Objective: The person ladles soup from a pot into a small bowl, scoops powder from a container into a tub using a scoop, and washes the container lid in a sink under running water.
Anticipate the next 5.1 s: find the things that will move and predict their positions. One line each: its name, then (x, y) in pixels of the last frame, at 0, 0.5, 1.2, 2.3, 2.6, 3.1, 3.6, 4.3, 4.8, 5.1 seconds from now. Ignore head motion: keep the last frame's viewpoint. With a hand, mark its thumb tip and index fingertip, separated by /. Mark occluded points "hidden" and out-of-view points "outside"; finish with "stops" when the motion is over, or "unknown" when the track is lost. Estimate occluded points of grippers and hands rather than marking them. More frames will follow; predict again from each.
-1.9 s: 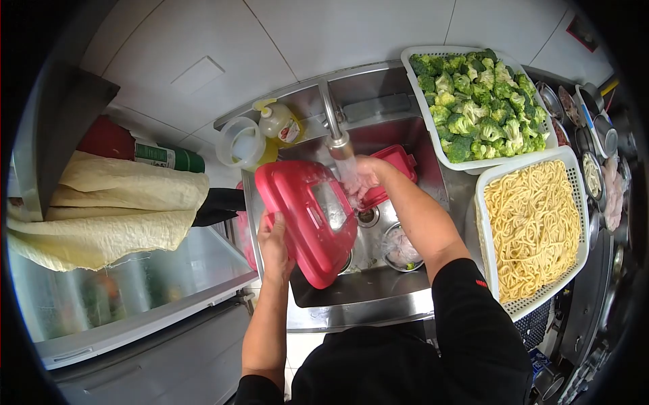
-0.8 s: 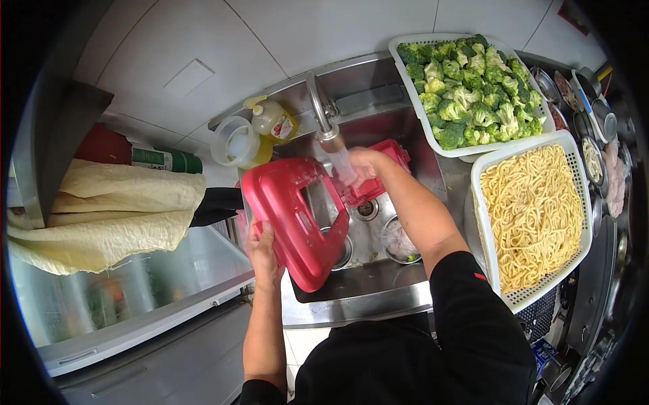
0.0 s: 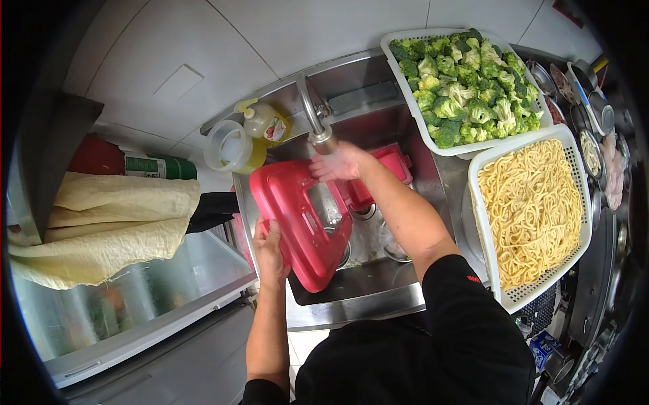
red plastic lid with hinged flap: (301, 223) (313, 207) (310, 207) (321, 183) (323, 178) (298, 211) (294, 210) (285, 229) (276, 238) (282, 208)
left hand: (272, 220)/(276, 208) (295, 194)/(296, 180) (295, 192)/(294, 179) (305, 151)/(307, 145) (305, 145)/(307, 139) (265, 206)/(260, 191) (274, 195)/(272, 183) (241, 246)/(243, 226) (223, 232)/(225, 208) (242, 192)/(247, 171)
right hand: (321, 142)/(311, 160) (322, 166)/(320, 163) (338, 160)/(329, 162) (357, 159)/(361, 151) (340, 174)/(335, 172) (325, 155)/(320, 166) (323, 215)/(323, 197) (344, 165)/(335, 173) (369, 233)/(367, 190) (373, 209)/(378, 184)

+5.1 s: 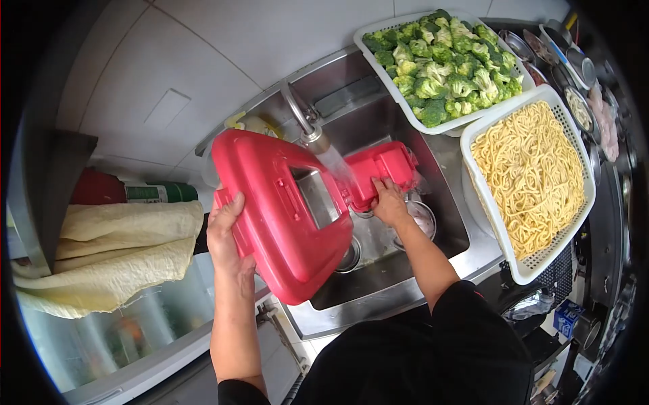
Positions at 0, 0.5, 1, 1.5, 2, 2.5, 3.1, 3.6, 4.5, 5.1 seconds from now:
red plastic lid with hinged flap: (284, 213) (302, 212) (284, 227) (285, 244) (282, 309) (278, 337) (197, 340) (215, 327) (292, 303) (374, 363)
left hand: (240, 197)/(243, 177) (283, 190)/(277, 172) (259, 247)/(248, 223) (268, 347)/(260, 320) (237, 390)/(237, 395) (237, 398)/(239, 399) (163, 368)/(158, 363) (190, 343)/(189, 330) (234, 315)/(244, 304) (281, 346)/(302, 331)
right hand: (375, 203)/(376, 177) (356, 172)/(348, 169) (283, 127)/(275, 110) (372, 202)/(356, 178) (360, 248)/(361, 231) (345, 285)/(346, 267) (404, 268)/(430, 230) (390, 295)/(411, 261) (352, 321)/(368, 306) (407, 394)/(424, 381)

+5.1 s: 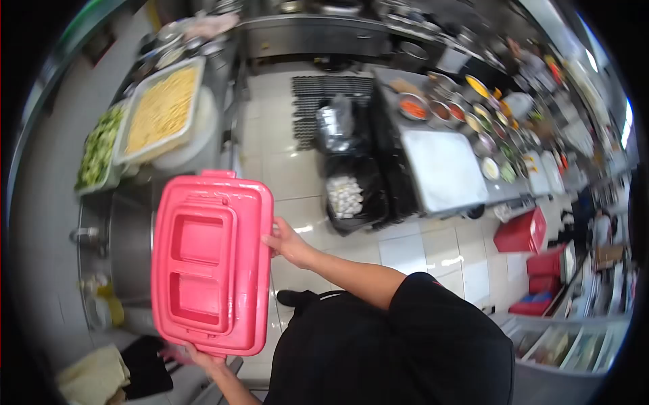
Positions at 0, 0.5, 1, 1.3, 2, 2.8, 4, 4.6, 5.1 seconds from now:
red plastic lid with hinged flap: (213, 263) (455, 171) (452, 184) (437, 185) (428, 187) (440, 180) (520, 175) (548, 264) (560, 247)
light green cloth: (507, 172) (507, 172) (507, 172) (507, 172) (511, 172) (434, 179) hidden (557, 174) hidden
left hand: (182, 339)/(190, 322) (426, 231)/(429, 230) (406, 208)/(416, 183) (397, 195)/(377, 181) (406, 192)/(397, 184) (397, 180)/(395, 174) (506, 167)/(502, 150) (550, 258)/(561, 261) (559, 221)/(556, 226)
right hand: (263, 237)/(264, 219) (456, 247)/(456, 235) (469, 245)/(466, 240) (491, 222)/(491, 218) (511, 175)/(511, 175) (421, 198)/(419, 193) (539, 206)/(548, 208) (561, 273)/(558, 266) (576, 263)/(573, 259)

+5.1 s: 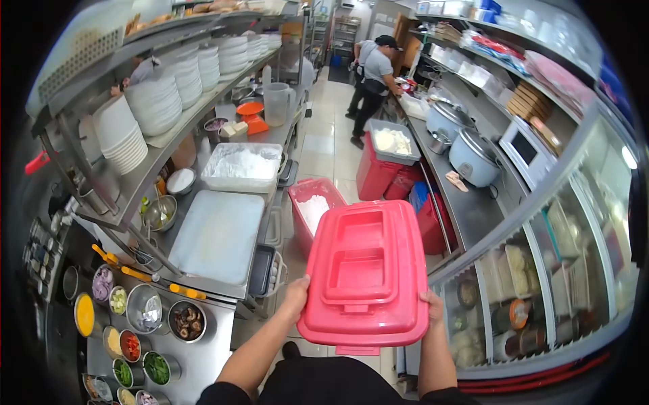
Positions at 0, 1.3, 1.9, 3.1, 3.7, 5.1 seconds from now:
red plastic lid with hinged flap: (363, 273) (319, 217) (326, 217) (433, 237) (433, 237) hidden
left hand: (306, 276)/(316, 280) (308, 234)/(305, 234) (301, 229)/(300, 230) (398, 230)/(396, 229) (327, 169)/(324, 172) (279, 97)/(274, 97)
right hand: (423, 293)/(408, 279) (351, 219)/(355, 217) (352, 215)/(351, 223) (416, 271)/(415, 272) (372, 197)/(373, 197) (367, 54)/(366, 49)

